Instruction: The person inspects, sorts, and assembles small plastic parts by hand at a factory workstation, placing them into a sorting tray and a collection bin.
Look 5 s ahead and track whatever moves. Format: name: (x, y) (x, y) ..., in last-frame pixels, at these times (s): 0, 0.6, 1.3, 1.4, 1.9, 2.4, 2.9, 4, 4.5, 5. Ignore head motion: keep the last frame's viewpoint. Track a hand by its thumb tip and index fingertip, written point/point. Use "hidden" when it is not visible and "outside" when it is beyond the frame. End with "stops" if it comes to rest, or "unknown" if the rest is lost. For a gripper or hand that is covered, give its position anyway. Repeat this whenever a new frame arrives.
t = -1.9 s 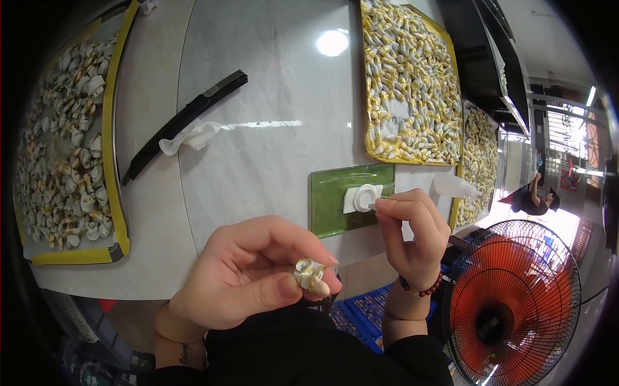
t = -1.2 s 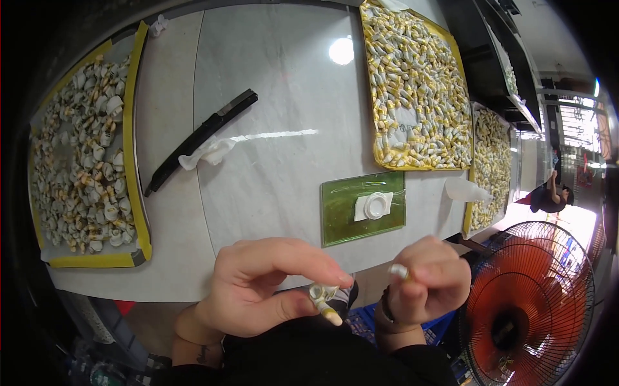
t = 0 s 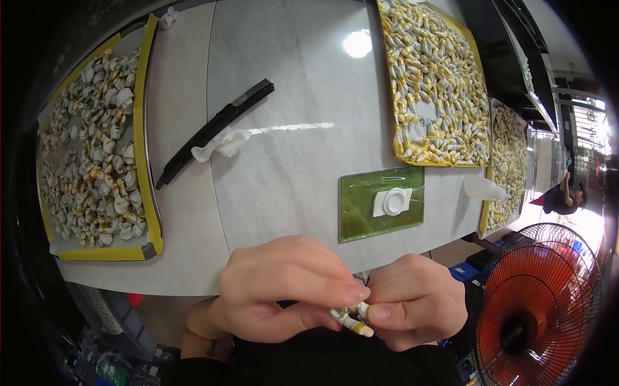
white and gold figurine body: (345, 317) (354, 322) (360, 323) (361, 323) (357, 313) (360, 314) (365, 329) (364, 309) (417, 294) (412, 308)
small white and gold figurine leg: (363, 310) (365, 313) (367, 313) (367, 313) (367, 307) (371, 321) (374, 335) (371, 313) (419, 301) (416, 314)
left hand: (347, 326)/(342, 292) (338, 299)/(351, 301) (338, 293)/(358, 298) (339, 294)/(356, 300) (356, 304)/(354, 291) (363, 317)/(368, 298) (380, 332)/(380, 318) (372, 321)/(356, 289) (430, 311)/(414, 277) (414, 305)/(426, 306)
right hand: (352, 309)/(370, 307) (359, 314)/(376, 315) (363, 313)/(383, 314) (363, 314)/(383, 315) (363, 313)/(380, 311) (346, 300)/(374, 288) (355, 307)/(377, 311) (364, 306)/(389, 308) (398, 296)/(438, 289) (396, 300)/(432, 301)

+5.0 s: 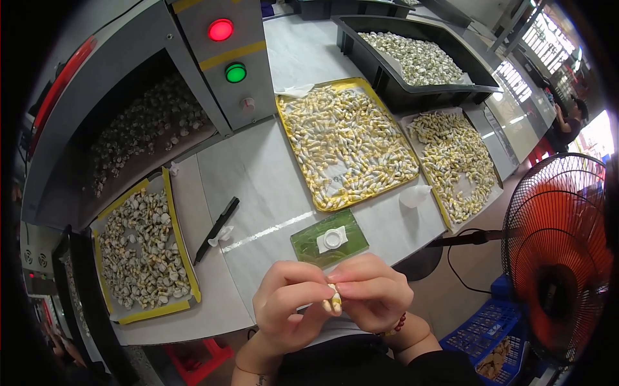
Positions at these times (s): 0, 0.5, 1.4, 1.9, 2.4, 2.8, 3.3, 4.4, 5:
white and gold figurine body: (330, 297) (292, 290) hidden hidden hidden hidden hidden hidden hidden
small white and gold figurine leg: (337, 302) (297, 294) hidden hidden hidden hidden hidden hidden hidden
white and gold figurine body: hidden hidden hidden hidden hidden hidden (141, 292) (269, 271) (265, 269)
small white and gold figurine leg: hidden hidden hidden hidden hidden hidden hidden (341, 230) (362, 242)
left hand: (338, 297)/(327, 290) (294, 294)/(278, 288) (150, 121)/(144, 110) (164, 112)/(154, 102) (156, 112)/(155, 106) (151, 98)/(152, 93) (126, 263)/(152, 280) (255, 282)/(274, 259) (242, 279)/(268, 262)
right hand: (330, 299)/(333, 287) (318, 290)/(307, 281) (370, 239)/(367, 232) (371, 237)/(368, 229) (367, 240)/(366, 231) (365, 241)/(363, 232) (345, 199)/(339, 188) (346, 233)/(340, 224) (368, 245)/(364, 237)

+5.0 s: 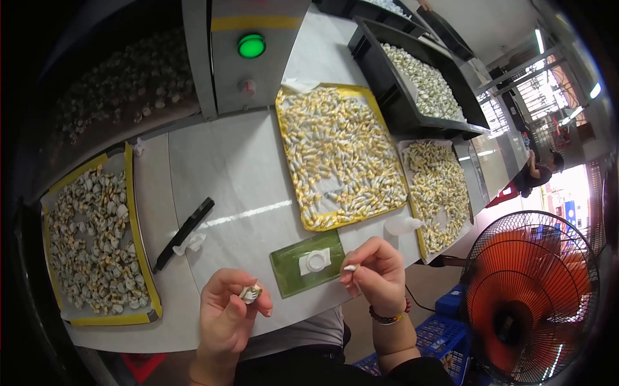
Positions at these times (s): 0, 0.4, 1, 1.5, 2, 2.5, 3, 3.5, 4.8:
white and gold figurine body: (250, 293) (259, 297) (266, 296) (279, 304) (282, 306) (287, 309) (262, 306) hidden hidden
small white and gold figurine leg: (350, 267) (342, 274) (319, 263) (295, 304) (287, 304) hidden hidden hidden hidden
left hand: (226, 306)/(250, 282) (251, 311)/(263, 282) (252, 308)/(276, 282) (262, 305)/(289, 297) (273, 310)/(287, 308) (287, 317)/(293, 312) (260, 315)/(279, 302) (203, 264)/(230, 256) (101, 364)/(89, 350)
right hand: (357, 271)/(353, 262) (350, 273)/(345, 265) (331, 268)/(325, 263) (300, 301)/(299, 297) (297, 304)/(288, 301) (303, 309)/(294, 308) (542, 100)/(492, 64) outside unknown

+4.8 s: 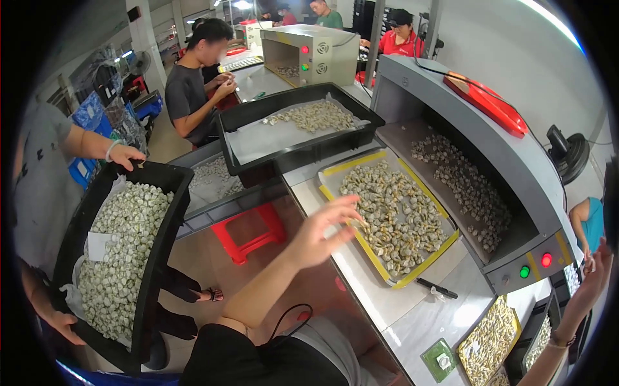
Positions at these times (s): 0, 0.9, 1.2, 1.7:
white and gold figurine body: hidden (317, 169) (310, 233) (321, 281)
left hand: (357, 237)/(363, 227) (314, 174)/(307, 167) (306, 239)/(313, 230) (322, 283)/(328, 279)
right hand: (594, 257)/(594, 243) (450, 335)/(441, 323) (546, 295)/(543, 282) outside/(531, 376)

